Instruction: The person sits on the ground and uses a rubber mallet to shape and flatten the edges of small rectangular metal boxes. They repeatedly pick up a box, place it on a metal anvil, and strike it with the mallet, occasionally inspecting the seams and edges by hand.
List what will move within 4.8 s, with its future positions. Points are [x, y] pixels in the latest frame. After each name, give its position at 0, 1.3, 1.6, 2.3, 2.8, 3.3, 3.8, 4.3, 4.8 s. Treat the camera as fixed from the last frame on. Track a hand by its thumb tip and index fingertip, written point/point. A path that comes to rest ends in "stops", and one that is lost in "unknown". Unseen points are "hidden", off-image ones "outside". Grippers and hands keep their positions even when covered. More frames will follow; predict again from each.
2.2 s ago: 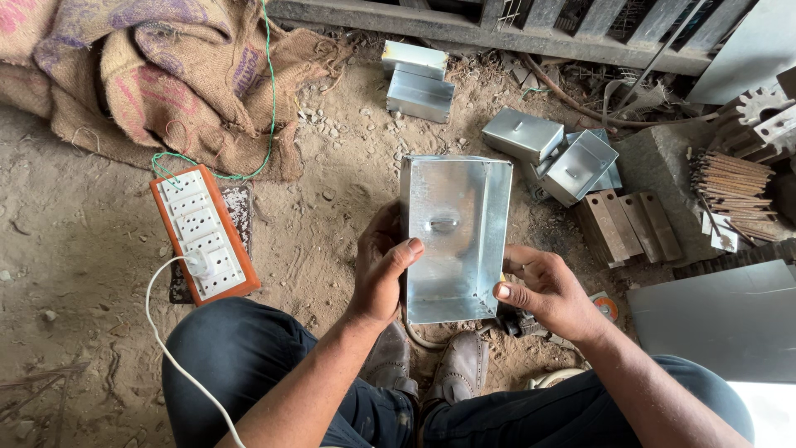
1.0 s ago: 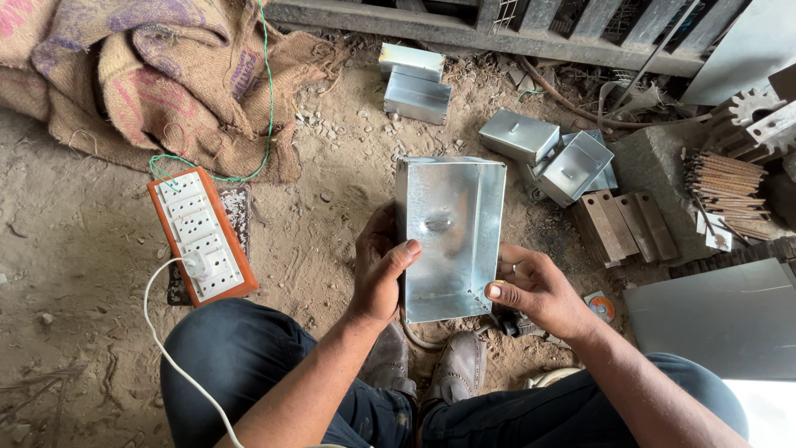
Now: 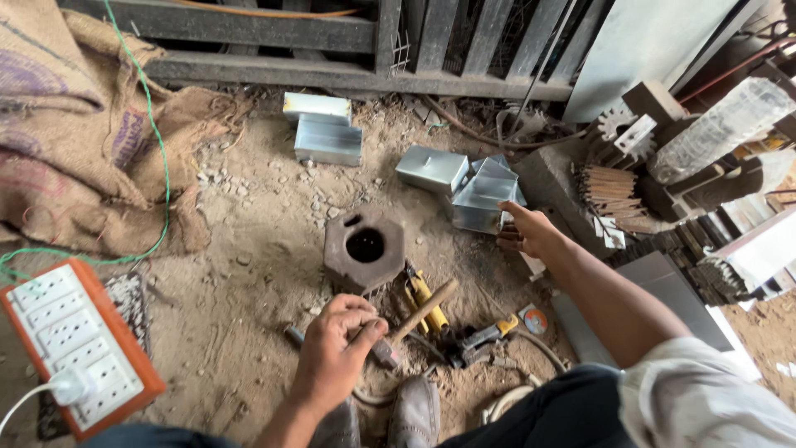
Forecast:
open sheet-metal box with an inner handle: [485, 198] [506, 186] stops
sheet-metal box with welded corners: [328, 141] [328, 141] [328, 141] [328, 141] [328, 141] [328, 141] [334, 152] [355, 117] [385, 248]
left hand: [375, 325]/[380, 320] [392, 313]/[392, 291] [388, 316]/[386, 293] [387, 318]/[388, 294] [361, 301]/[359, 319] [356, 306]/[361, 305] [364, 319]/[367, 315] [378, 349]/[377, 336] [372, 334]/[372, 328]

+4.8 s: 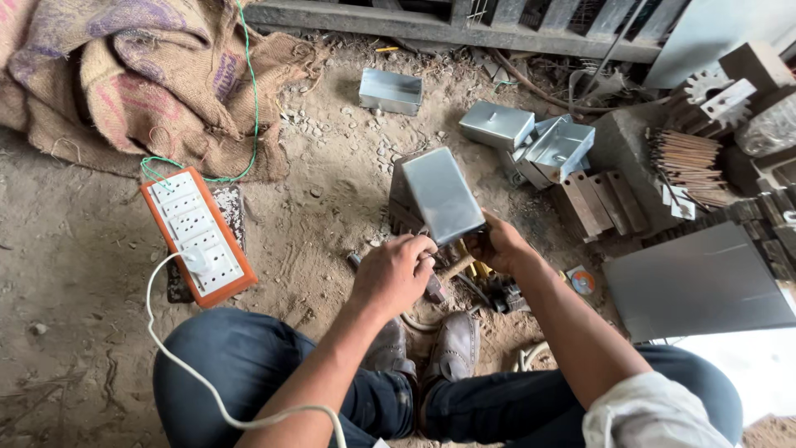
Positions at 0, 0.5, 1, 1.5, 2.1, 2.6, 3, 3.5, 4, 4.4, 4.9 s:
wooden-handled mallet: [450, 273] [450, 273] [450, 273] [450, 273] [450, 273] [450, 273] [450, 273] [450, 273] [450, 273] [455, 274] [467, 279]
left hand: [428, 258]/[428, 254] [432, 266]/[429, 258] [437, 243]/[428, 244] [447, 252]/[443, 248] [441, 257]/[438, 258] [422, 257]/[418, 248] unknown
right hand: [482, 213]/[469, 227] [483, 201]/[478, 205] [466, 283]/[457, 255] [466, 304]/[456, 249] [466, 315]/[453, 250] [467, 322]/[455, 244] [486, 319]/[471, 244] [576, 220]/[554, 228] [486, 231]/[485, 235] [464, 284]/[453, 265] [461, 295]/[457, 294]

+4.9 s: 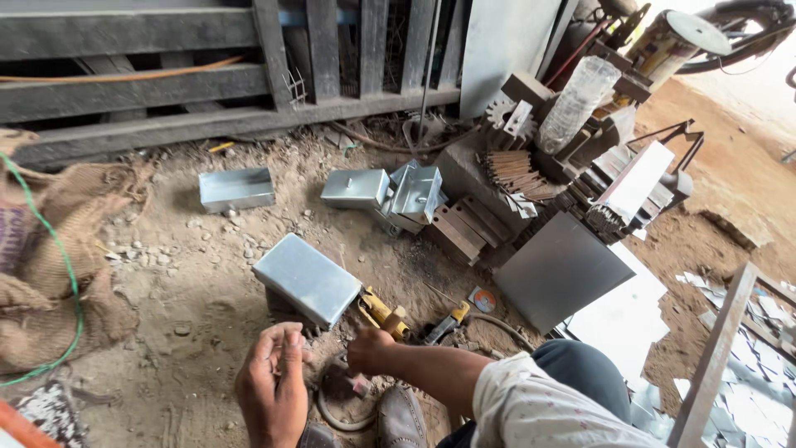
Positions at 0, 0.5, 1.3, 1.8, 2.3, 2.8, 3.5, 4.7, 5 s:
sheet-metal box with welded corners: [307, 280] [307, 280] [316, 282] [306, 281] [284, 311] [293, 311] [289, 309] [276, 291] [307, 301]
wooden-handled mallet: [371, 348] [426, 256] [517, 245] [517, 236] [514, 229] [505, 231] [496, 244] [392, 300] [395, 275]
left hand: [294, 335]/[297, 331] [282, 316]/[266, 301] [302, 298]/[338, 248] [294, 305]/[306, 251] [263, 315]/[283, 274] [269, 314]/[295, 280] [270, 327]/[289, 283] [284, 331]/[280, 286] [316, 332]/[303, 273]
right hand: [372, 368]/[368, 368] [429, 276]/[429, 275] [499, 233]/[504, 245] [502, 221]/[503, 234] [505, 211]/[502, 229] [498, 217]/[495, 237] [482, 232]/[485, 250] [382, 286]/[390, 304] [405, 267]/[382, 294]

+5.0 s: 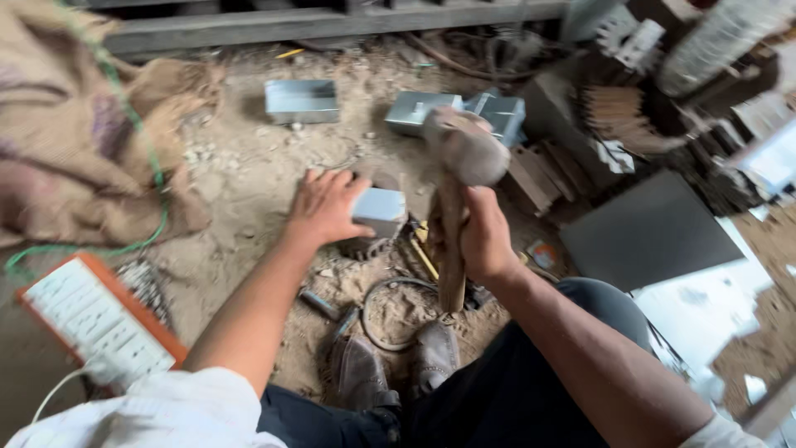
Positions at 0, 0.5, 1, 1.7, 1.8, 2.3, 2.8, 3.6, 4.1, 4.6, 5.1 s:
wooden-handled mallet: [456, 199] [443, 214] [432, 220] [425, 236] [431, 229] [438, 223] [427, 235] [423, 222] [427, 212] [437, 216] [436, 226]
right hand: [469, 191]/[440, 214] [459, 187]/[426, 224] [442, 193]/[420, 225] [426, 203]/[416, 237] [432, 200]/[419, 235] [438, 199]/[423, 228] [427, 202]/[417, 229] [427, 186]/[413, 213] [412, 184]/[408, 214] [426, 191]/[423, 221] [420, 206]/[419, 233]

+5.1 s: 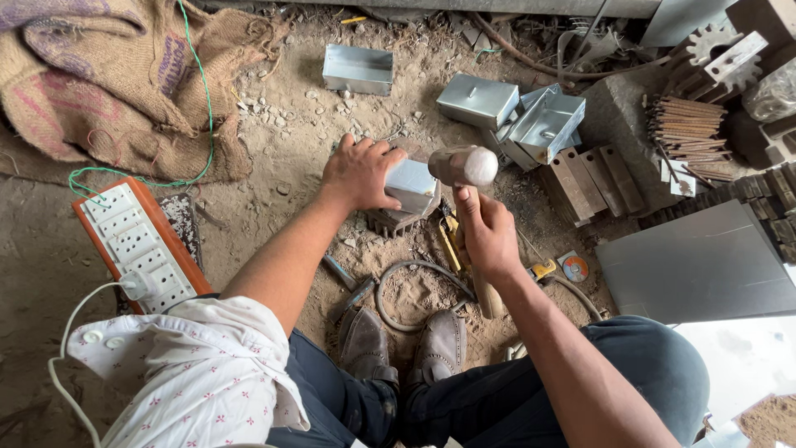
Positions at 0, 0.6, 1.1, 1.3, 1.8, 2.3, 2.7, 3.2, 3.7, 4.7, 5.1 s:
sheet-metal box with welded corners: [398, 183] [395, 184] [395, 184] [397, 183] [395, 184] [380, 166] [381, 173] [390, 162] [378, 170] stops
wooden-handled mallet: [473, 217] [456, 224] [464, 207] [465, 205] [465, 199] [475, 205] [474, 205] [480, 202] [482, 203] [466, 221] [471, 212]
left hand: [395, 215]/[397, 154] [394, 215]/[397, 152] [394, 218]/[398, 154] [394, 219]/[399, 153] [386, 213]/[396, 153] [379, 198]/[387, 174] [398, 163]/[397, 135] [380, 135]/[384, 140] [382, 177]/[405, 137] [388, 180]/[397, 152] [386, 184]/[403, 152]
right hand: [459, 194]/[454, 222] [444, 196]/[445, 220] [455, 183]/[450, 212] [457, 177]/[452, 206] [456, 173]/[452, 204] [469, 174]/[463, 206] [468, 177]/[464, 207] [475, 173]/[469, 205] [477, 178]/[467, 205] [453, 199]/[453, 223] [458, 190]/[456, 217]

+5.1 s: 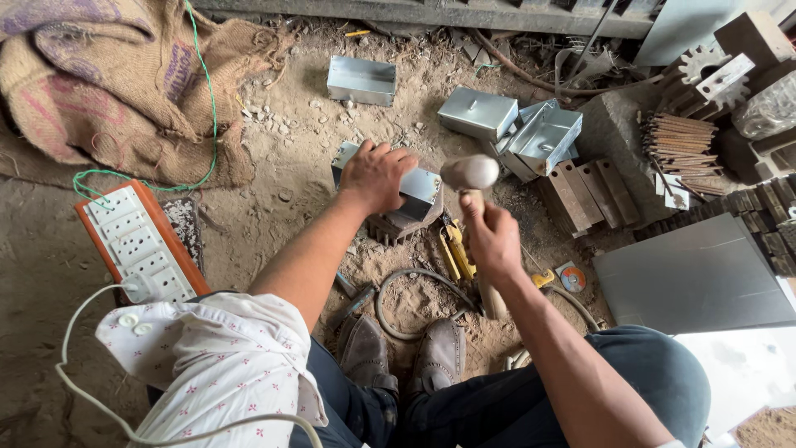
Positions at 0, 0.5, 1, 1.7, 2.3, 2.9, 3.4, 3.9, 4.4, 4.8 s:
sheet-metal box with welded corners: [387, 180] [387, 180] [389, 182] [388, 181] [387, 181] [388, 182] [390, 182] [401, 195] [432, 226] [435, 213]
wooden-handled mallet: [479, 220] [480, 220] [483, 217] [483, 219] [466, 233] [482, 220] [473, 220] [501, 210] [540, 198] [542, 202]
left hand: [394, 190]/[412, 159] [395, 186]/[412, 166] [396, 190]/[412, 168] [394, 185]/[412, 166] [394, 187]/[411, 168] [395, 180]/[413, 166] [394, 186]/[413, 168] [411, 169]/[414, 162] [423, 177]/[425, 160] [411, 168]/[414, 156]
right hand: [467, 198]/[464, 224] [467, 203]/[464, 228] [470, 195]/[465, 219] [470, 198]/[469, 229] [453, 209]/[458, 234] [466, 201]/[465, 224] [458, 198]/[462, 218] [482, 188]/[484, 209] [523, 172]/[520, 193] [531, 174]/[524, 194]

